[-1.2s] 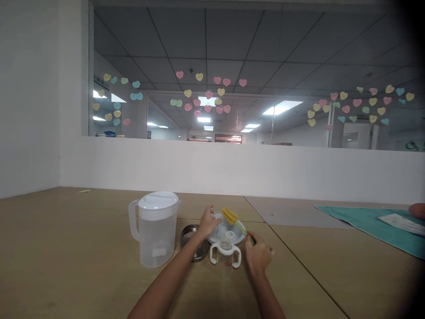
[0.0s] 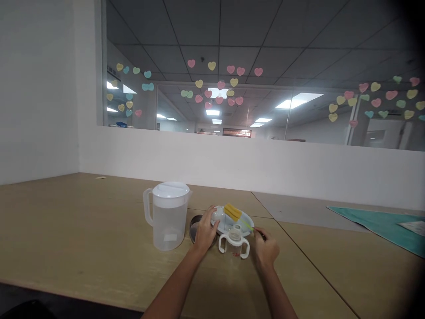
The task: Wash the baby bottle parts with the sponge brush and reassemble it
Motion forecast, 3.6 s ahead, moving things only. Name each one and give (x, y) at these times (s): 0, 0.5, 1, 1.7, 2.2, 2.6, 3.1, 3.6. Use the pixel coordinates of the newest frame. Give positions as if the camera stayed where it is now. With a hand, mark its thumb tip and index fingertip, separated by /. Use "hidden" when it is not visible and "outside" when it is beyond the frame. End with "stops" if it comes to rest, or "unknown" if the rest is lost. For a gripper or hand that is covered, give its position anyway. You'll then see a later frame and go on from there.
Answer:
clear dome bottle cap: (218, 215) (212, 216) (205, 215) (206, 226) (201, 218) (197, 217) (198, 215) (200, 220)
left hand: (217, 220)/(217, 209) (213, 217)/(212, 207) (205, 218)/(205, 206) (202, 229)/(206, 217) (199, 230)/(203, 214) (195, 229)/(199, 213) (196, 225)/(200, 209) (198, 227)/(198, 212)

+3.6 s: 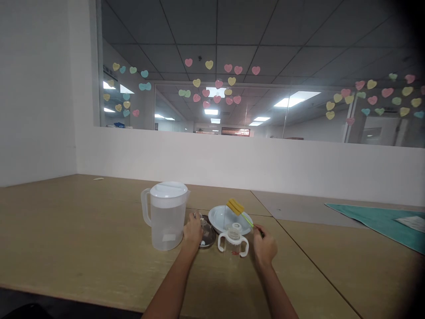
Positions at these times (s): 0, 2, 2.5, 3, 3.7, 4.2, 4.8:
yellow sponge brush with green handle: (245, 217) (241, 221) (240, 223) (239, 223) (244, 220) stops
clear bottle nipple with straw: hidden (216, 213) (215, 212) (213, 214) (210, 222) (206, 224) hidden
left hand: (197, 227)/(197, 212) (222, 212)/(223, 210) (215, 215)/(218, 214) (213, 218)/(217, 214) (211, 224)/(213, 214) (205, 230)/(207, 221) unknown

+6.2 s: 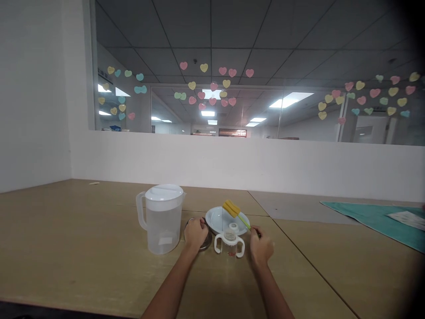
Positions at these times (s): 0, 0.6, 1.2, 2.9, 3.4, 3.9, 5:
white bottle collar ring: (233, 227) (233, 227) (233, 227) (211, 217) (202, 226) (205, 230) (204, 232)
left hand: (202, 226)/(204, 224) (231, 228)/(229, 224) (232, 231)/(231, 227) (210, 219)/(213, 222) (202, 225)/(203, 226) (207, 232)/(205, 232) (204, 230)/(203, 231)

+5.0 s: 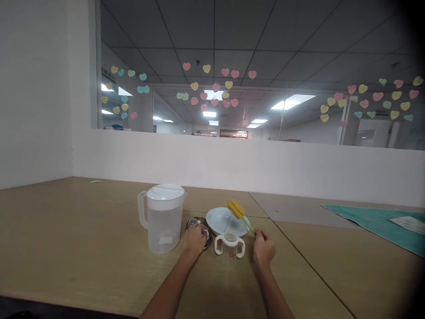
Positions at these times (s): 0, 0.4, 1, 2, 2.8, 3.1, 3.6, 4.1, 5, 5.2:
yellow sponge brush with green handle: (246, 221) (246, 220) (246, 221) (246, 221) (246, 220) (246, 220) (246, 221) (246, 221) (241, 223) (237, 228)
clear baby bottle with white handles: (230, 245) (230, 245) (230, 245) (230, 245) (230, 245) (234, 242) (236, 244) (237, 246) (208, 215) (206, 213)
left hand: (204, 230)/(203, 230) (205, 231)/(205, 231) (207, 233)/(207, 232) (210, 235)/(205, 232) (209, 226)/(212, 225) (244, 266)/(247, 253) (237, 250)/(238, 231) (241, 257)/(235, 232) (213, 219)/(218, 208) (207, 218)/(219, 208)

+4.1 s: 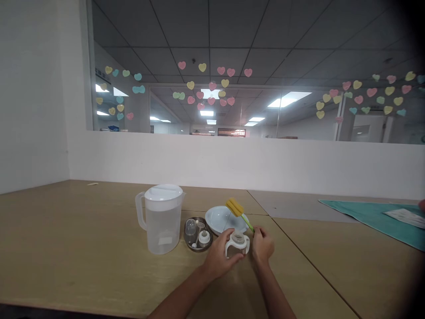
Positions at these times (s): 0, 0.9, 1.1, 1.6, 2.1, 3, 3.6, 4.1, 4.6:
yellow sponge brush with green handle: (245, 219) (240, 221) (237, 226) (237, 229) (233, 230) (237, 227) (235, 224) (241, 224) (254, 219)
clear baby bottle with white handles: (236, 245) (207, 214) (205, 212) (207, 212) (205, 212) (206, 209) (214, 210) (218, 210) (207, 197)
left hand: (241, 255)/(234, 231) (212, 218)/(216, 207) (206, 218)/(217, 208) (206, 219)/(223, 217) (204, 219)/(220, 213) (209, 216)/(222, 215) (222, 221)/(231, 220) (225, 220)/(233, 218) (215, 206)/(222, 205)
right hand: (257, 229)/(252, 229) (257, 225)/(257, 225) (253, 227)/(252, 225) (255, 230)/(251, 226) (255, 230)/(252, 229) (255, 228)/(251, 228) (253, 227)/(249, 225) (256, 228)/(253, 226) (268, 233)/(264, 232)

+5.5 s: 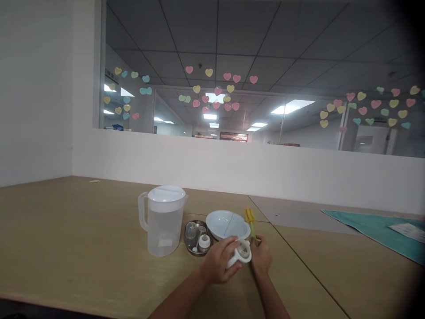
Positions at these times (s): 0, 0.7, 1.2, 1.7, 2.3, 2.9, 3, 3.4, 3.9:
yellow sponge brush with green handle: (252, 228) (252, 241) (252, 241) (249, 256) stops
clear baby bottle with white handles: (239, 253) (231, 247) (231, 251) stops
left hand: (239, 266)/(239, 242) (233, 256)/(232, 233) (205, 220)/(207, 220) (204, 231)/(206, 234) (210, 239)/(209, 240) (207, 227)/(206, 226) (205, 227)/(204, 226) (203, 227)/(202, 230) (200, 234)/(203, 234)
right hand: (256, 239)/(255, 237) (247, 245)/(250, 244) (253, 240)/(253, 245) (233, 223)/(231, 223) (240, 223)/(238, 223) (242, 227)/(239, 226) (242, 227)/(239, 227) (240, 228)/(236, 229) (236, 226)/(233, 222)

